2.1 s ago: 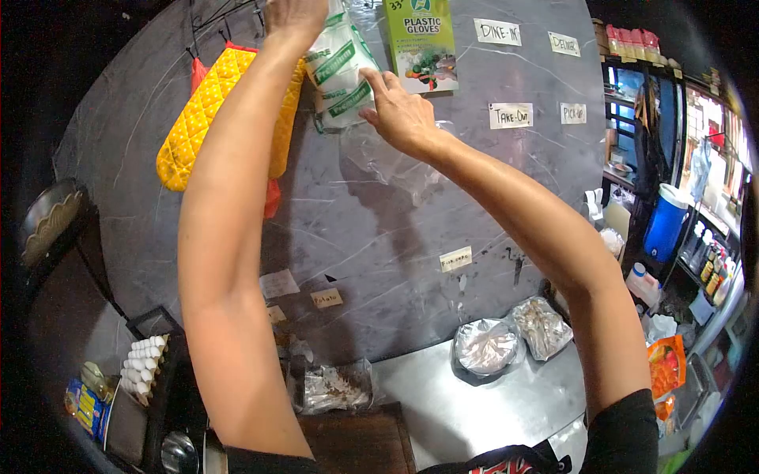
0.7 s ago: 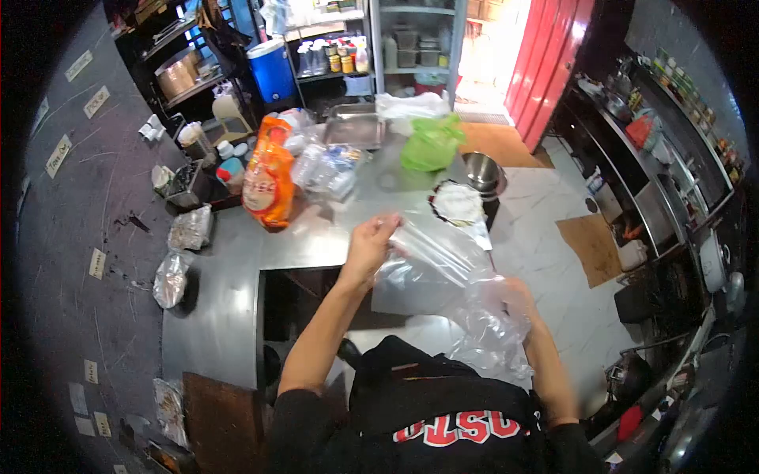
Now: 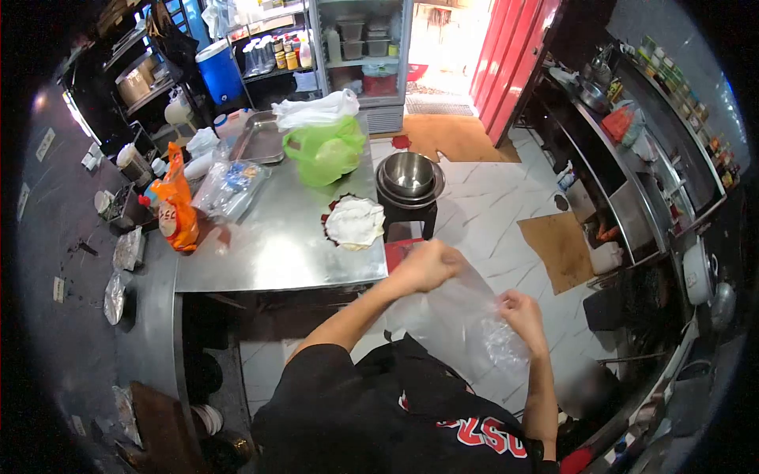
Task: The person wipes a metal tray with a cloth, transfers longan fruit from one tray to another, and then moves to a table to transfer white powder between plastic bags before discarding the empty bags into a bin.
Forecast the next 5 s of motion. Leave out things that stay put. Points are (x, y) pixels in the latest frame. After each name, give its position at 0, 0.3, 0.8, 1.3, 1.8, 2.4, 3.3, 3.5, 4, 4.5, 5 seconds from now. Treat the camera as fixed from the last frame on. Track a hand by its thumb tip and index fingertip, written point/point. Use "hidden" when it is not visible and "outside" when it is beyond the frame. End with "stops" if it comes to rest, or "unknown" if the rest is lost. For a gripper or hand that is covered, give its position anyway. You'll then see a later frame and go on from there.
clear plastic bag: (436, 314) (489, 212) (505, 171) (489, 136) (471, 91) (422, 56) (333, 69) (320, 72) (283, 94) (307, 94) (325, 99)
clear plastic bag: (500, 346) (545, 291) (541, 221) (530, 161) (488, 101) (446, 51) (344, 58) (328, 65) (284, 81) (250, 83) (188, 167)
left hand: (458, 263)/(463, 259) (452, 173)/(453, 181) (507, 151)/(506, 158) (519, 123)/(513, 123) (467, 77)/(463, 77) (410, 52)/(413, 58) (326, 74)/(326, 74) (324, 72)/(320, 78) (296, 91)/(293, 93) (326, 90)/(318, 94) (345, 91)/(340, 96)
right hand: (497, 304)/(502, 298) (549, 265)/(546, 263) (528, 201)/(525, 178) (519, 142)/(512, 134) (475, 85)/(472, 87) (426, 44)/(425, 48) (335, 66)/(331, 70) (308, 70)/(309, 73) (272, 94)/(269, 97) (240, 97)/(241, 103) (183, 162)/(175, 167)

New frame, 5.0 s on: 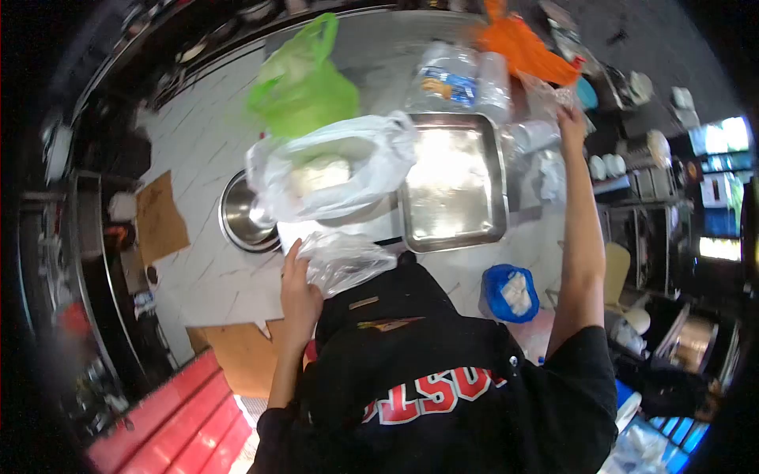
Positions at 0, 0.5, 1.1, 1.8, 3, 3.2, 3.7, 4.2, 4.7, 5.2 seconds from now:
clear plastic bag: (346, 261) (360, 249) (346, 246) (369, 196) (362, 215) (362, 214) (352, 209) (318, 188) (395, 47) (381, 55)
white plastic carrier bag: (332, 168) (332, 168) (332, 168) (291, 167) (334, 148) (334, 148) (334, 148) (369, 148) (346, 190) (348, 209)
small bag of white powder: (320, 174) (320, 174) (308, 183) (315, 141) (359, 215) (357, 215) (355, 217) (334, 219) (393, 60) (381, 65)
left hand: (305, 281)/(309, 256) (300, 252)/(305, 240) (291, 242)/(295, 229) (321, 210)/(317, 181) (319, 235)/(328, 207) (315, 234)/(323, 207) (349, 233)/(328, 193) (289, 172)/(283, 146) (385, 32)/(380, 22) (313, 209)/(318, 194)
right hand: (561, 108)/(566, 97) (319, 167)/(317, 157) (311, 171)/(313, 161) (308, 119)/(317, 108) (356, 206)/(354, 188) (372, 194)/(370, 177) (355, 213)/(350, 205) (390, 151)/(385, 127) (403, 212)/(401, 177) (410, 213)/(402, 182)

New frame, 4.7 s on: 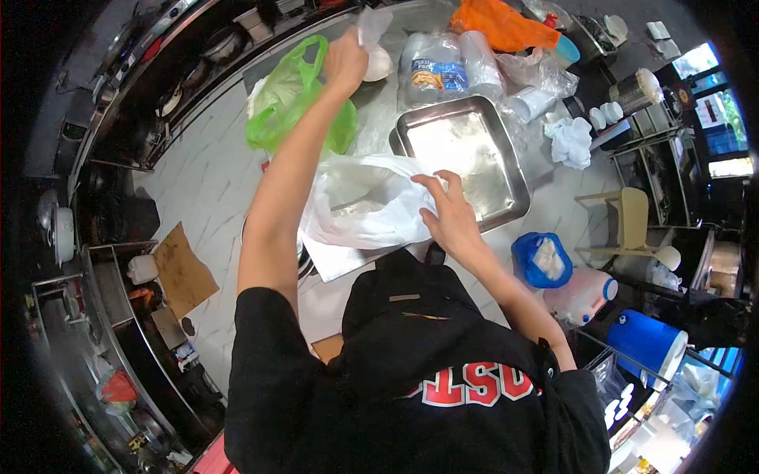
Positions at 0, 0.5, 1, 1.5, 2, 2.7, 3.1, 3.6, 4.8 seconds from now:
white plastic carrier bag: (368, 201) (374, 219) (356, 217) (369, 207) (371, 223) stops
green plastic carrier bag: (291, 104) (291, 104) (291, 104) (291, 104) (303, 125) (313, 142) (307, 149) stops
left hand: (363, 38)/(355, 29) (342, 228)/(343, 213) (307, 245)/(301, 220) (325, 242)/(315, 213) (282, 130)/(281, 119) (288, 142)/(291, 125) (297, 163)/(274, 127) (292, 146)/(278, 126) (298, 160)/(297, 157)
right hand: (430, 210)/(421, 177) (436, 210)/(422, 181) (427, 202)/(394, 161) (428, 184)/(395, 149) (299, 115)/(286, 110) (340, 120)/(324, 104) (314, 120)/(294, 111) (314, 121)/(309, 109) (319, 157)/(315, 136)

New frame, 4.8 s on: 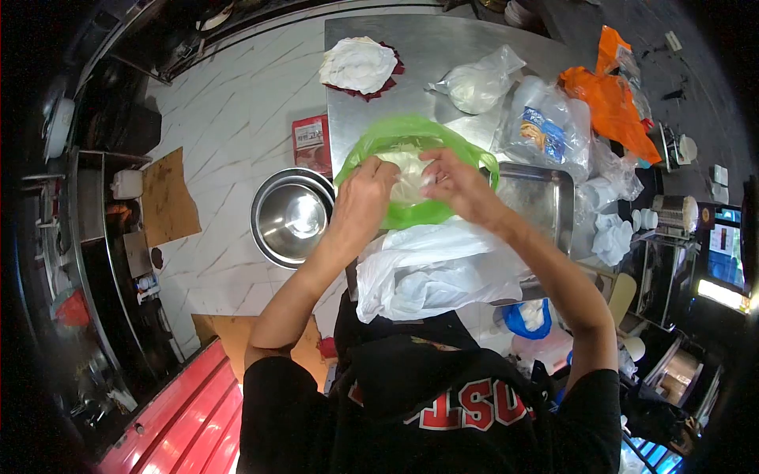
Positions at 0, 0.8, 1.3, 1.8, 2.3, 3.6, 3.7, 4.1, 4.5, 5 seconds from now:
clear plastic bag: (617, 169) (617, 169) (617, 169) (617, 169) (617, 169) (589, 197) (588, 205) (561, 235) (604, 219) (615, 224)
green plastic carrier bag: (409, 172) (426, 183) (442, 179) (450, 184) (441, 155) (453, 147) stops
larger bag of white powder: (406, 174) (411, 177) (450, 172) (466, 180) (730, 333) (670, 338) (673, 337) (671, 343) (668, 352) (652, 333)
left hand: (392, 176)/(392, 171) (357, 176)/(363, 141) (383, 204)/(394, 156) (404, 167)/(405, 118) (442, 127)/(430, 104) (653, 216)/(644, 214) (652, 226)/(644, 222) (636, 260)/(628, 255) (625, 297)/(617, 293) (608, 258)/(622, 251)
right hand: (421, 185)/(422, 156) (464, 161)/(463, 152) (501, 143)/(498, 135) (495, 134)/(490, 125) (641, 222)/(636, 210) (636, 319)/(639, 312) (635, 314)/(638, 308) (625, 308)/(629, 301) (624, 306)/(625, 297) (621, 314)/(623, 307)

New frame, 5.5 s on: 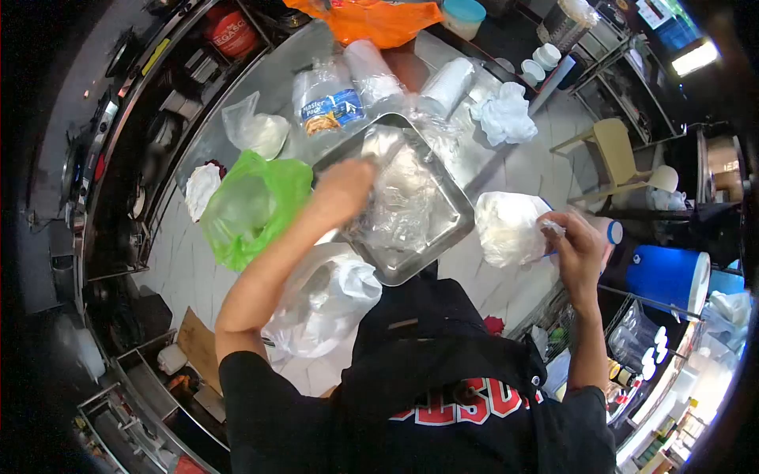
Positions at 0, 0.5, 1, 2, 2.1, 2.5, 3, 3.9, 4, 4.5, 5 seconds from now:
clear plastic bag: (397, 201) (394, 205) (397, 182) (427, 176) (435, 171) (429, 172) (413, 165) (405, 177) (402, 170) (404, 148) (418, 155)
larger bag of white powder: (511, 229) (518, 230) (512, 237) (456, 244) (453, 243) (441, 236) (420, 219) (436, 196) (441, 193) (484, 144) (329, 192)
left hand: (368, 186)/(369, 173) (391, 121)/(390, 113) (393, 231)/(398, 221) (430, 201)/(423, 202) (438, 208)/(431, 207) (437, 221)/(432, 214) (398, 187)/(396, 185) (352, 205)/(384, 126) (354, 203)/(372, 121) (362, 186)/(368, 110) (334, 148)/(385, 80)
right hand: (549, 228)/(544, 220) (559, 235)/(552, 224) (554, 241)/(547, 231) (490, 240)/(484, 231) (482, 236)/(477, 228) (463, 219)/(458, 209) (445, 200)/(443, 191) (463, 185)/(462, 179) (466, 180)/(464, 175) (546, 108)/(533, 105) (436, 27)/(414, 34)

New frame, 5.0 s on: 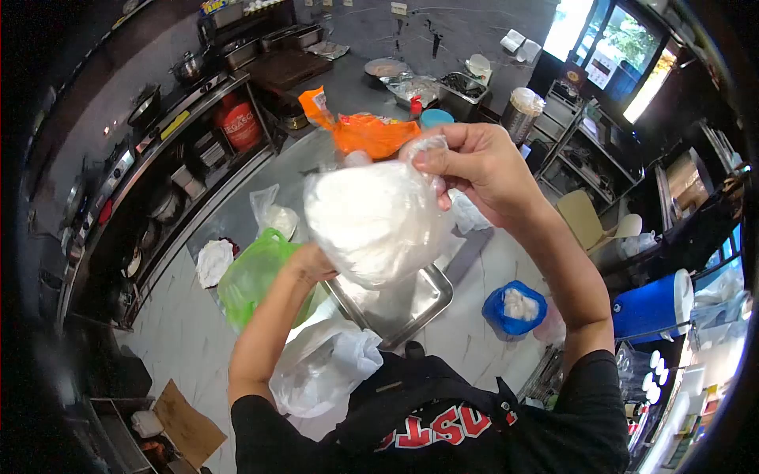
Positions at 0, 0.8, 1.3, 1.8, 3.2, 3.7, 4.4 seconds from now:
clear plastic bag: (400, 240) (418, 254) (380, 243) (369, 240) (196, 258) (211, 239) (298, 242)
green plastic carrier bag: (259, 278) (259, 278) (259, 278) (259, 278) (278, 296) (233, 302) (238, 310)
larger bag of white powder: (375, 223) (423, 258) (394, 267) (381, 279) (202, 273) (214, 243) (293, 254)
left hand: (363, 216)/(388, 181) (382, 284)/(398, 223) (343, 238)/(352, 170) (362, 253)/(369, 250) (255, 315)/(237, 295) (216, 315)/(182, 293) (230, 330)/(194, 295)
right hand: (417, 157)/(409, 159) (428, 218)/(428, 215) (426, 239)/(418, 233) (393, 255)/(396, 254) (208, 239)/(207, 242) (220, 208)/(219, 207) (294, 234)/(300, 225)

